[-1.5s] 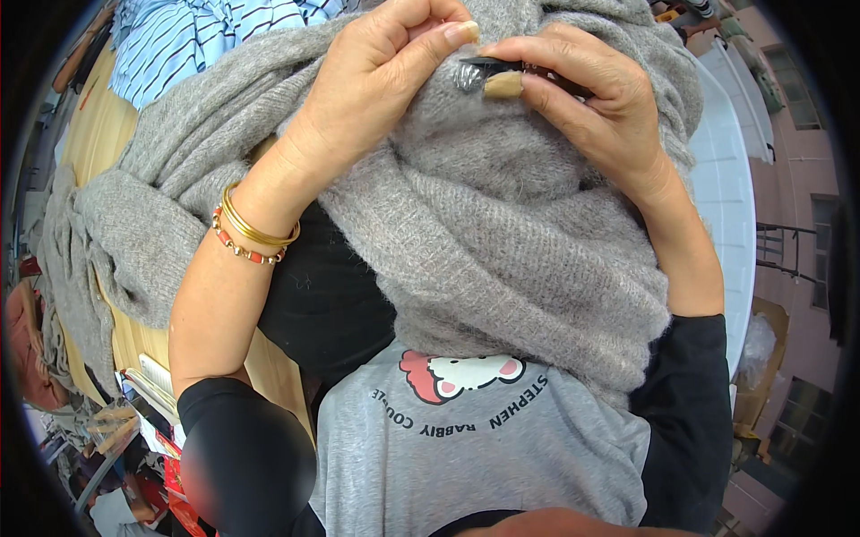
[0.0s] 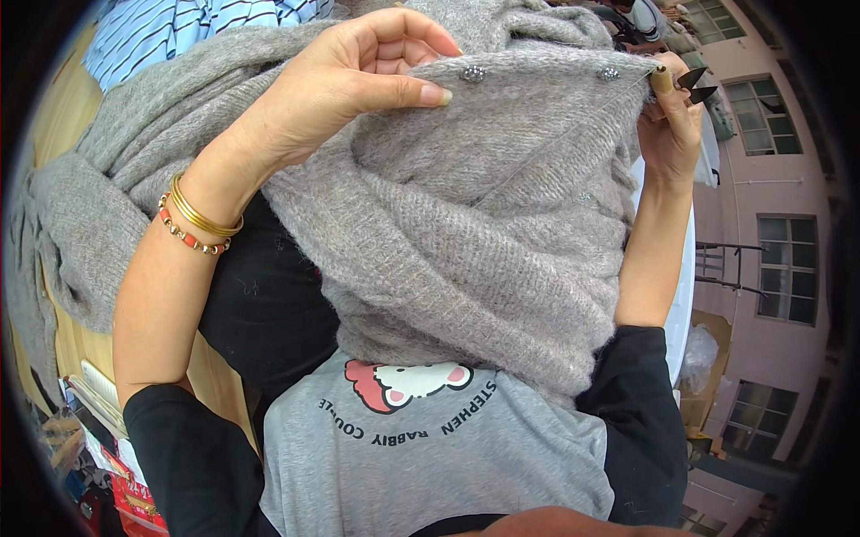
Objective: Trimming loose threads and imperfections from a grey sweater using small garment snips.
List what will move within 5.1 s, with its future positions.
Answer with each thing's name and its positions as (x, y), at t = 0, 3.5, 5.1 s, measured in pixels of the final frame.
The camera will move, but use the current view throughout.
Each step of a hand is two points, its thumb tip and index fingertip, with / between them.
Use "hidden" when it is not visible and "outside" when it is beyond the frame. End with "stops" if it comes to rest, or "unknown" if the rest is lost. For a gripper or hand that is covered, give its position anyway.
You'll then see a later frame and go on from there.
small black garment snips: (689, 89) (453, 167) hidden
grey knit sweater with jewel buttons: (497, 134) (185, 244) hidden
right hand: (665, 83)/(654, 68) (442, 188)/(402, 148) (526, 253)/(517, 226)

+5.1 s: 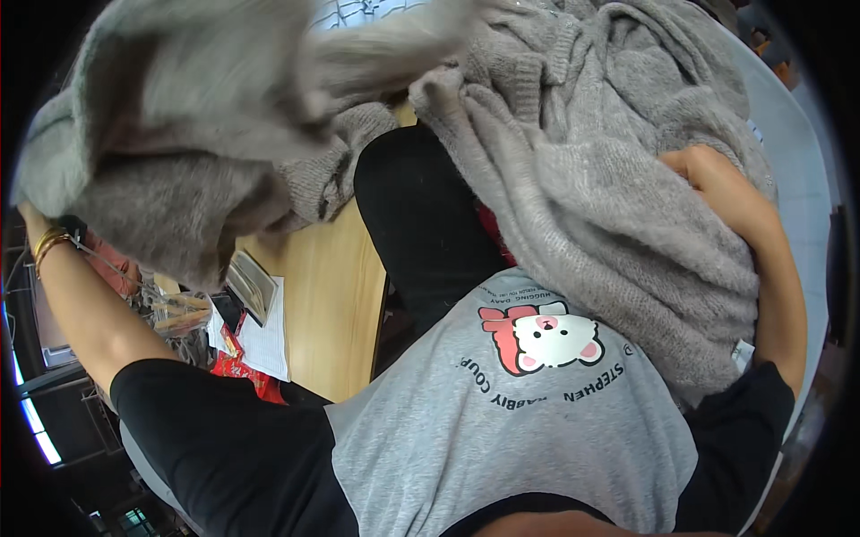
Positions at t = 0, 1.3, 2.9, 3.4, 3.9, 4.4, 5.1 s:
small black garment snips: hidden (638, 18) (726, 38) (729, 38) (710, 39) (637, 29) (589, 37)
grey knit sweater with jewel buttons: (195, 121) (347, 58) stops
grey knit sweater with jewel buttons: (537, 94) (584, 72) (612, 69) (592, 68) (580, 72) (561, 70) (550, 73)
left hand: (79, 146)/(86, 138) (553, 19)/(565, 2) (546, 47)/(539, 39) (539, 15)/(558, 17) (536, 19)/(544, 18) (535, 0)/outside (536, 1)/(550, 4)
right hand: (670, 205)/(665, 183) (624, 23)/(620, 27) (719, 44)/(704, 37) (727, 50)/(714, 43) (705, 46)/(694, 43) (633, 34)/(629, 28) (590, 52)/(575, 26)

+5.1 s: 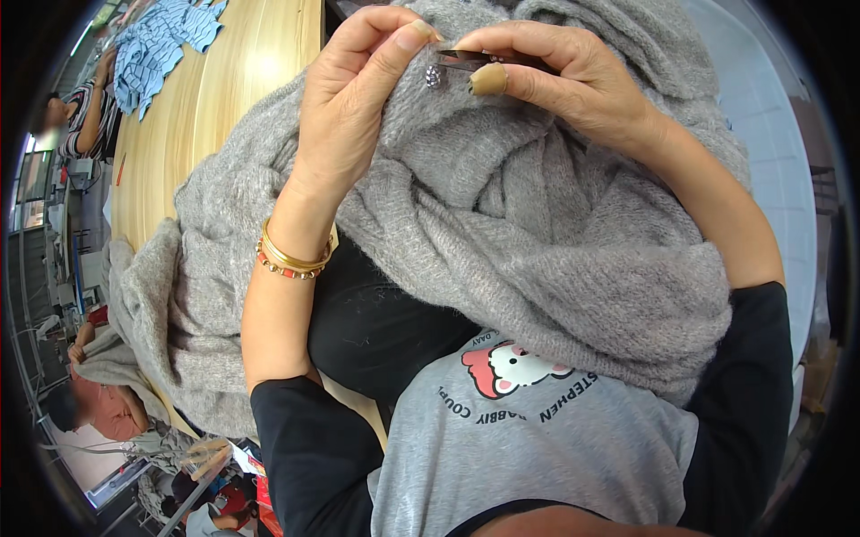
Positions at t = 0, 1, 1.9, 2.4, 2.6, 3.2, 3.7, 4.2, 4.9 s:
small black garment snips: (486, 59) (472, 69) (495, 77) (655, 24) (673, 15) (663, 9) (656, 5) outside outside
grey knit sweater with jewel buttons: (450, 128) (436, 138) (439, 149) (486, 120) (499, 112) (503, 114) (499, 117) (492, 120) (503, 104)
left hand: (396, 37)/(417, 30) (397, 47)/(412, 32) (419, 38)/(428, 44) (414, 63)/(437, 71) (419, 60)/(435, 48) (442, 85)/(447, 65) (451, 94)/(454, 63) (428, 112)/(432, 96) (441, 84)/(450, 56)
right hand: (497, 85)/(461, 48) (481, 92)/(456, 56) (486, 101)/(456, 57) (624, 47)/(636, 51) (642, 27)/(649, 34) (639, 20)/(626, 16) (636, 12)/(624, 10) (634, 9)/(619, 1) (604, 4)/(638, 17)

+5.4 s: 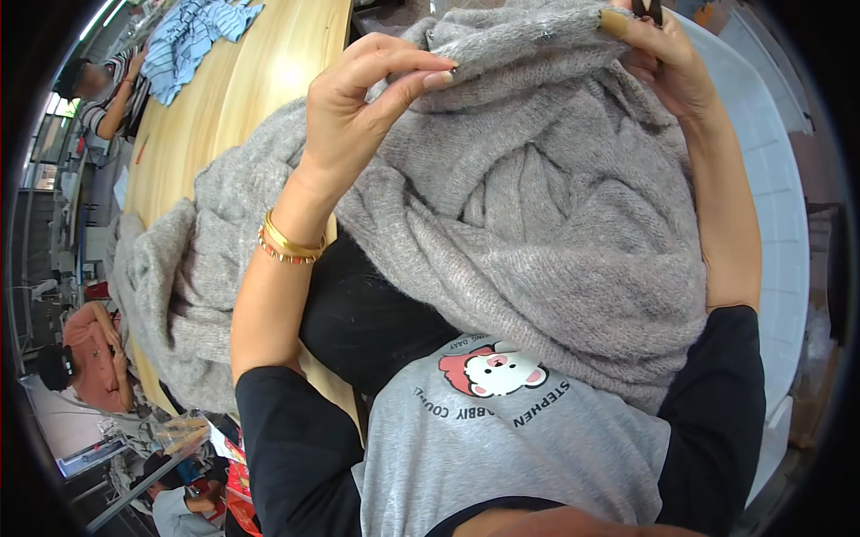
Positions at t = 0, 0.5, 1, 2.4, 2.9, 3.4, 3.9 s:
small black garment snips: (648, 9) (625, 71) (534, 95) (527, 103) (605, 91) (664, 88) hidden
grey knit sweater with jewel buttons: (497, 107) (505, 140) (489, 159) (482, 172) (518, 172) (514, 177) (501, 177)
left hand: (437, 87)/(447, 70) (470, 77)/(479, 79) (453, 91)/(465, 83) (448, 106)/(458, 103) (468, 136)/(458, 133) (464, 133)/(461, 128) (458, 150)/(448, 151)
right hand: (615, 17)/(635, 36) (598, 93)/(606, 88) (540, 108)/(513, 79) (547, 128)/(521, 96) (569, 69)/(568, 55) (649, 11)/(623, 41) (548, 85)/(548, 107)

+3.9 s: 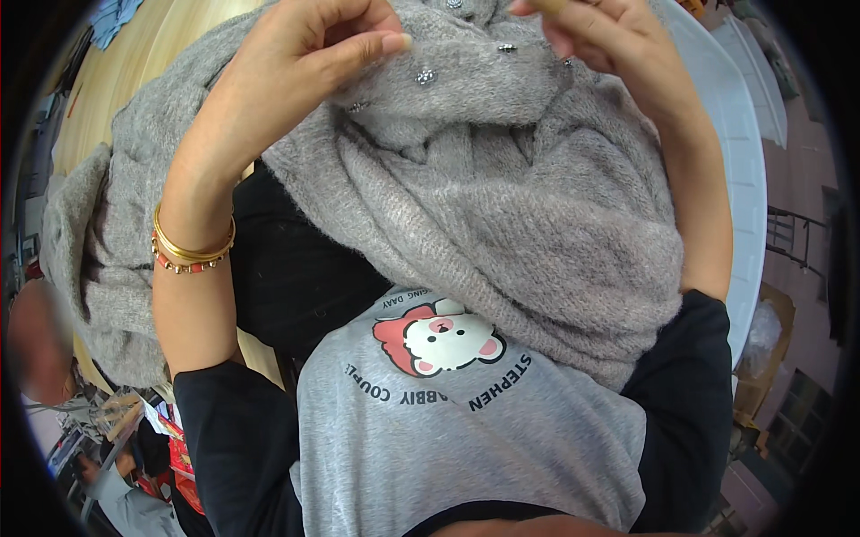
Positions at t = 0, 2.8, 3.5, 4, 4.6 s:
small black garment snips: hidden hidden outside outside (427, 59)
grey knit sweater with jewel buttons: (464, 87) (241, 124) (263, 79) (226, 93) (158, 154)
grey knit sweater with jewel buttons: hidden hidden hidden (536, 86) (477, 24)

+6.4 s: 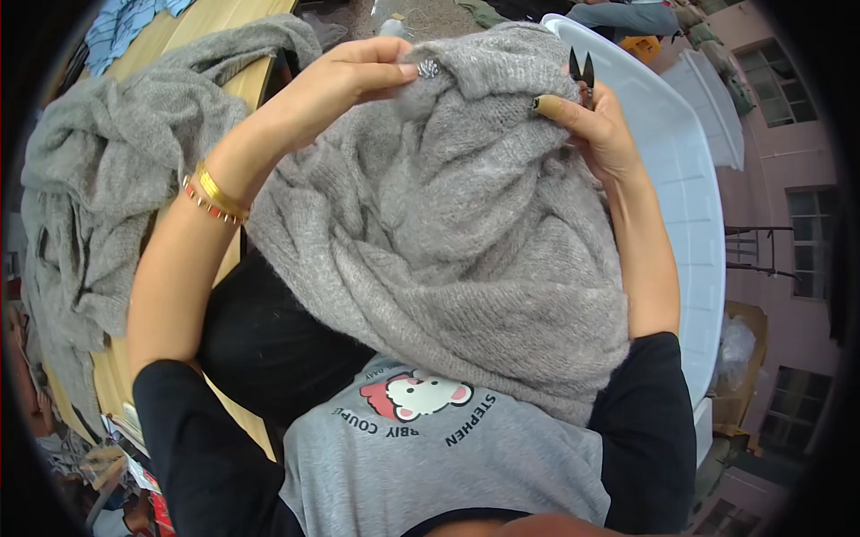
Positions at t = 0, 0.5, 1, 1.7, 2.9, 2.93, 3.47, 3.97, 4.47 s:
small black garment snips: (583, 77) (533, 96) (543, 113) (546, 72) (480, 123) (479, 123) (491, 111) (589, 64) (611, 65)
grey knit sweater with jewel buttons: (477, 141) (434, 149) (428, 151) (442, 151) (422, 188) (423, 188) (420, 193) (461, 175) (476, 166)
left hand: (412, 75)/(427, 77) (358, 47)/(391, 54) (392, 91)/(408, 30) (372, 76)/(382, 67) (404, 93)/(417, 81) (407, 95)/(421, 83) (417, 67)/(422, 75) (397, 106)/(418, 103) (424, 120)/(441, 89)
right hand: (553, 83)/(541, 72) (521, 97)/(513, 120) (511, 116)/(532, 24) (517, 87)/(534, 111) (479, 143)/(470, 111) (480, 144)/(471, 113) (460, 131)/(447, 97) (576, 82)/(575, 82) (599, 74)/(600, 80)

